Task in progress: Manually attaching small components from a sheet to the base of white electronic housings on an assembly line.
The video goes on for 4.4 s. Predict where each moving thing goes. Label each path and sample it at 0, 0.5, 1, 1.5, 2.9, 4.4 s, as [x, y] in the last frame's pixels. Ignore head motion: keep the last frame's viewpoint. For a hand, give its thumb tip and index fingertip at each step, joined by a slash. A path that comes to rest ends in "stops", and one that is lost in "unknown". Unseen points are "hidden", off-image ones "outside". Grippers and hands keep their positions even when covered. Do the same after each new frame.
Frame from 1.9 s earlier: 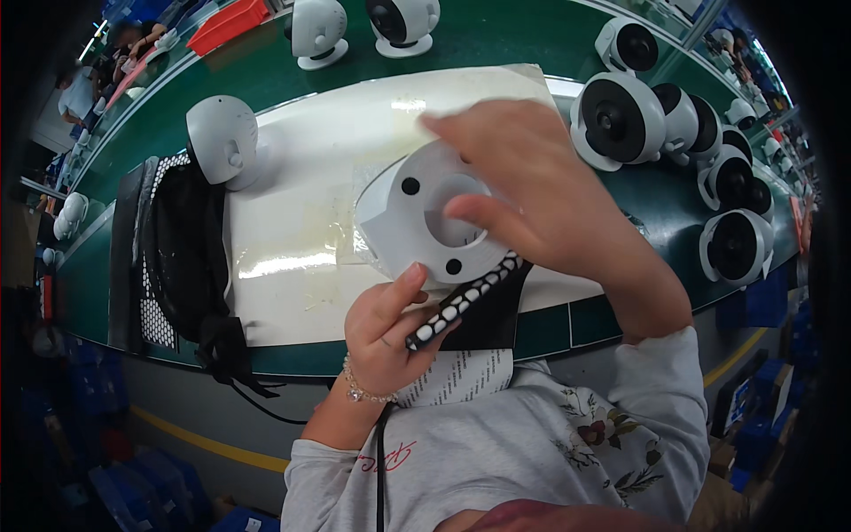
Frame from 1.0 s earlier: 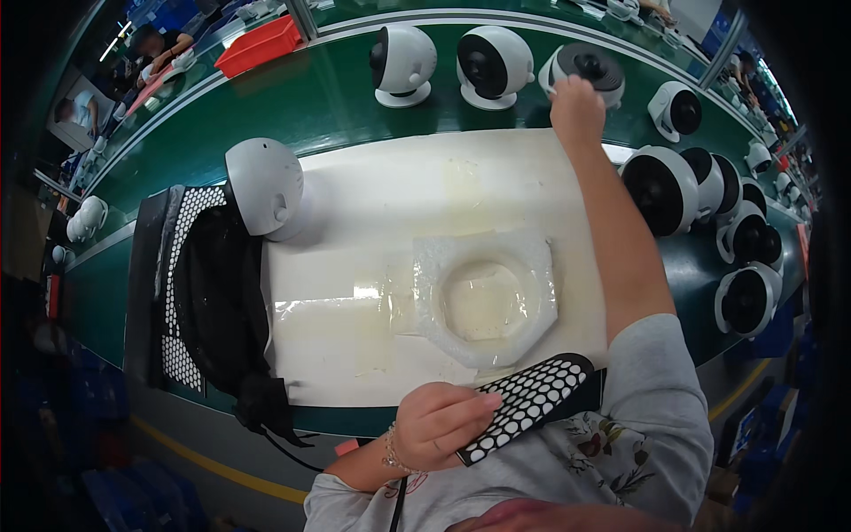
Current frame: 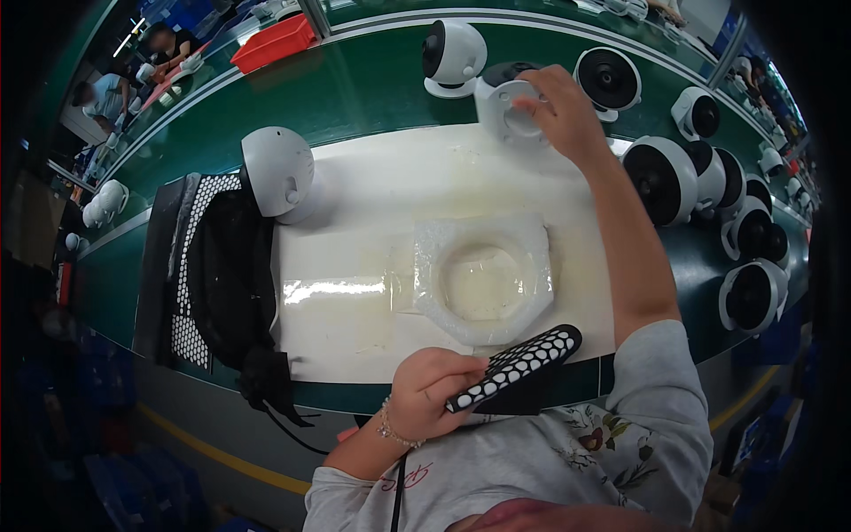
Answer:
black sheet of adhesive pads: [519, 370] [515, 376] [518, 372] [506, 372] [497, 380] [516, 364]
white round fan housing: [512, 104] [498, 269] [498, 269] [498, 269] [498, 269] [496, 281]
white round fan housing: [453, 56] [453, 56] [500, 54] [590, 142] stops
left hand: [483, 391]/[476, 380] [481, 399]/[476, 388] [482, 396]/[478, 382] [472, 386]/[461, 375] [456, 384]/[442, 386] [473, 380]/[476, 364]
right hand: [522, 102]/[521, 82] [502, 142]/[480, 149] [479, 108]/[485, 91] [576, 236]/[579, 216] [559, 349]/[575, 353] [555, 258]/[521, 214]

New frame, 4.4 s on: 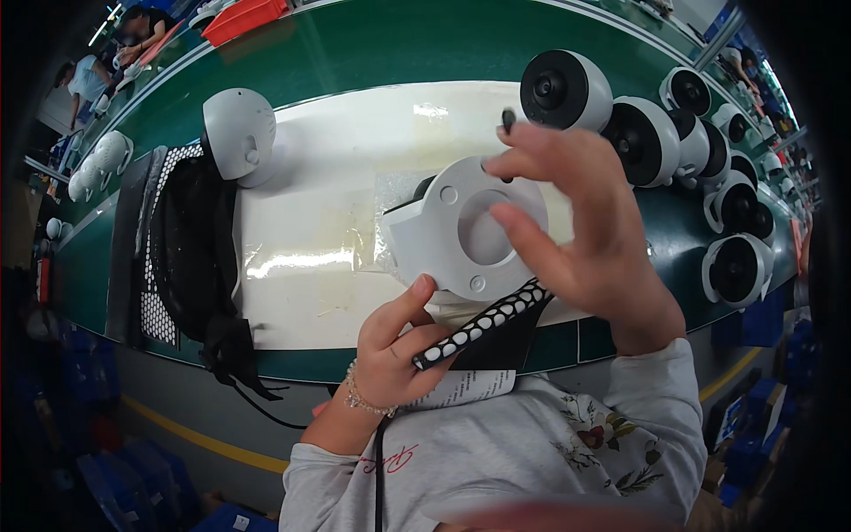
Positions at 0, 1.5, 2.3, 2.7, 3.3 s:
white round fan housing: [463, 229] [465, 227] [475, 227] [468, 238] [448, 28]
left hand: [444, 344]/[445, 325] [455, 333]/[440, 329] [452, 327]/[438, 325] [451, 334]/[439, 325] [442, 367]/[444, 346]
right hand: [528, 203]/[486, 146] [508, 321]/[508, 290] [538, 286]/[543, 246] [488, 177]/[479, 142] [441, 76]/[448, 75]

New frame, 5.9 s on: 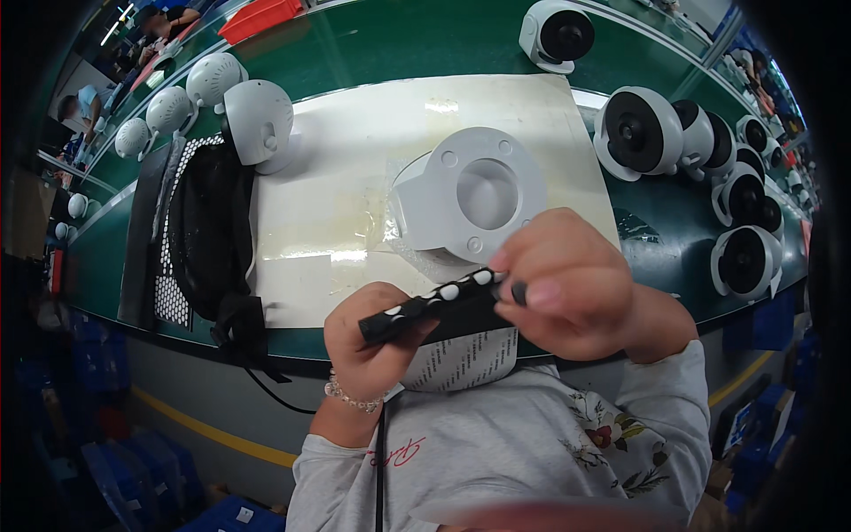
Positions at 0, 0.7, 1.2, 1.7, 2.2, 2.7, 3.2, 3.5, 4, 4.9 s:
black sheet of adhesive pads: [445, 306] [498, 290] [493, 291] [484, 298] [482, 294] [478, 298] [488, 289] [488, 291] [495, 290] [461, 316]
white round fan housing: [471, 197] [471, 197] [464, 198] [448, 205] [447, 198] [461, 196] [467, 199] [468, 199] [470, 202] [499, 20]
left hand: [426, 318]/[412, 309] [461, 310]/[456, 294] [458, 304]/[453, 290] [458, 302]/[454, 285] [452, 305]/[452, 286] [447, 305]/[456, 281] [453, 299]/[451, 280] [451, 300]/[446, 282] [454, 297]/[442, 286] [415, 344]/[419, 320]
right hand: [503, 307]/[515, 307] [525, 155]/[535, 63] [478, 172]/[455, 95] [480, 170]/[440, 120] [488, 248]/[490, 241] [488, 299]/[484, 264] [534, 231]/[537, 224] [538, 233]/[543, 223] [538, 204]/[532, 160] [490, 63]/[497, 60]

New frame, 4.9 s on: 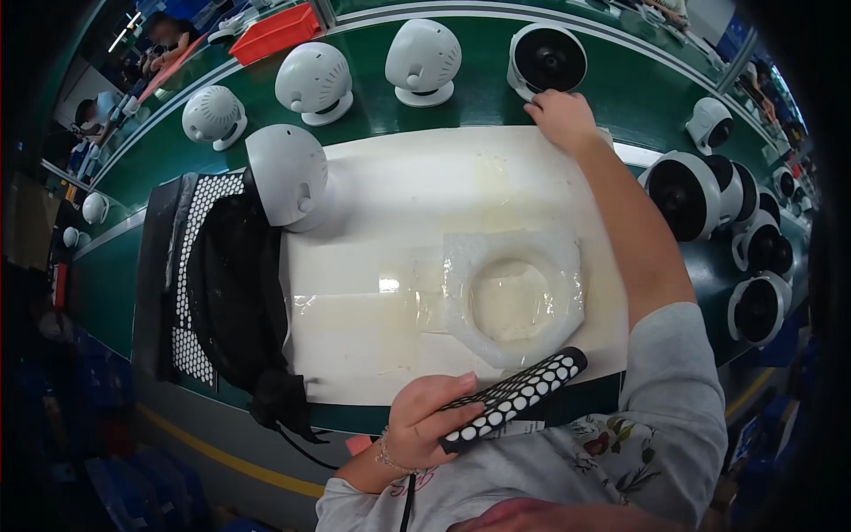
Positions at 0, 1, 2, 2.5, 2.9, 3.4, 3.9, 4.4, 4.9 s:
black sheet of adhesive pads: [516, 398] [507, 389] [511, 414] [517, 417] [554, 372] [545, 385] [540, 388] [539, 385] [529, 392]
white round fan housing: [547, 63] [725, 139] stops
white round fan housing: [423, 60] [543, 291] [547, 320] [547, 320] [549, 306] [534, 305] [535, 324] [532, 312] [540, 304]
left hand: [469, 421]/[478, 404] [473, 404]/[462, 394] [498, 410]/[504, 400] [504, 411]/[520, 395] [510, 388]/[521, 373] [501, 400]/[515, 383] [501, 397]/[513, 383] [502, 395]/[515, 375] [519, 392]/[508, 380]
right hand: [534, 108]/[540, 105] [595, 228]/[574, 176] [533, 440]/[528, 460] [536, 426]/[538, 434] [595, 243]/[623, 149] [604, 311]/[596, 272] [570, 307]/[564, 250] [564, 359]/[563, 357] [551, 408]/[564, 388]

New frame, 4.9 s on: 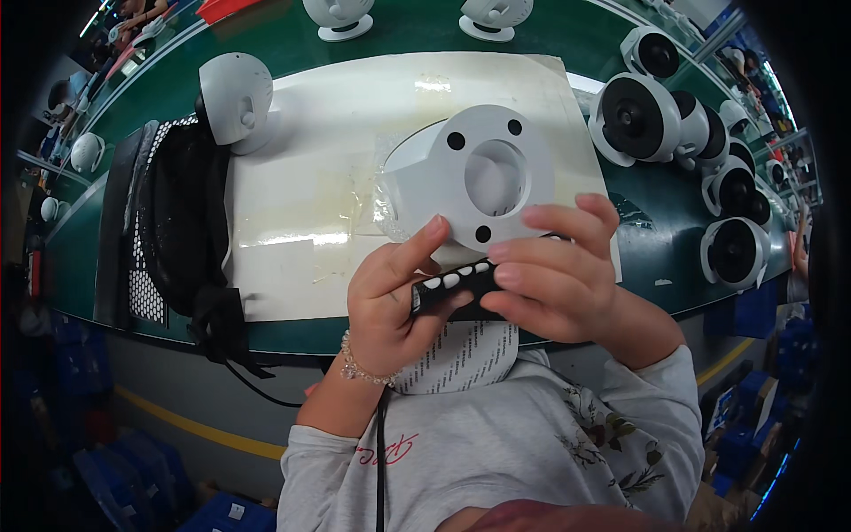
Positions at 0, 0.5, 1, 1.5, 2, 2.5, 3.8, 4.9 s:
black sheet of adhesive pads: [468, 286] [472, 316] [493, 284] [499, 279] [488, 292] [495, 311] [484, 301] [479, 309]
white round fan housing: [468, 180] [473, 182] [481, 184] [477, 183] [493, 11] outside [661, 27] [661, 27]
white round fan housing: [495, 13] [495, 13] [495, 13] [495, 13] [495, 13] [495, 13] [644, 46] [466, 198]
left hand: [462, 295]/[445, 277] [455, 322]/[438, 313] [462, 299]/[444, 289] [454, 293]/[440, 284] [437, 320]/[431, 307] [437, 344]/[450, 324] [435, 327]/[429, 304] [427, 329]/[427, 319]
right hand: [496, 306]/[503, 268] [496, 320]/[501, 283] [541, 220]/[540, 210] [578, 209]/[563, 149] [514, 89]/[514, 70] [502, 42]/[504, 39] [611, 54]/[616, 48] [508, 51]/[507, 56]

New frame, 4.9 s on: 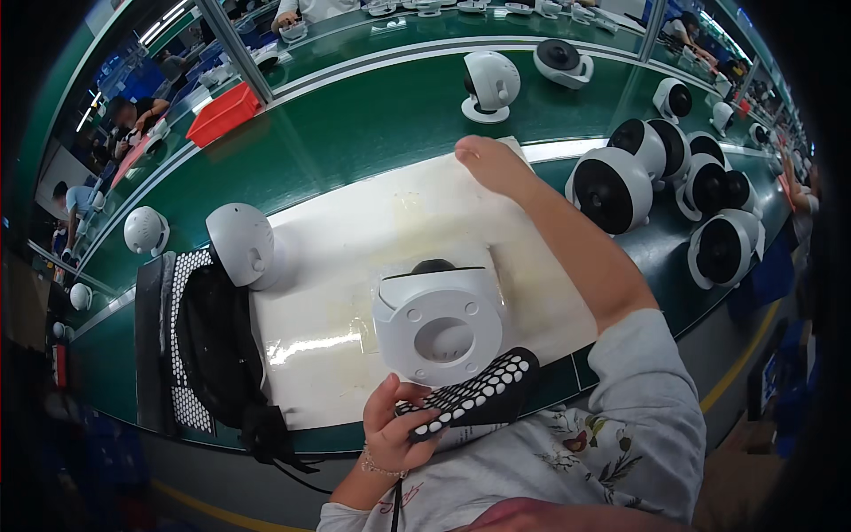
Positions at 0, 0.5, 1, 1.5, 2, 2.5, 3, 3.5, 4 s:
black sheet of adhesive pads: [476, 395] [475, 394] [452, 403] [463, 400] [455, 416] [435, 422] [429, 424] [434, 408] [491, 389]
white round fan housing: [436, 323] [437, 322] [431, 327] [431, 327] [431, 327] [431, 327] [431, 327] [431, 327] [442, 305]
white round fan housing: [491, 84] [492, 100] [538, 146] stops
left hand: [437, 419]/[433, 412] [438, 414]/[427, 405] [413, 421]/[394, 413] [434, 417]/[420, 413] [430, 428]/[413, 431] [417, 434]/[401, 437] [413, 434]/[399, 436] [412, 428]/[399, 423] [460, 400]/[453, 390]
right hand: [460, 149]/[462, 150] [480, 156]/[480, 137] [530, 324]/[509, 282] [514, 388]/[510, 364] [515, 400]/[506, 374] [493, 398]/[493, 383] [480, 405]/[469, 401] [476, 446]/[438, 449] [489, 282]/[508, 183]

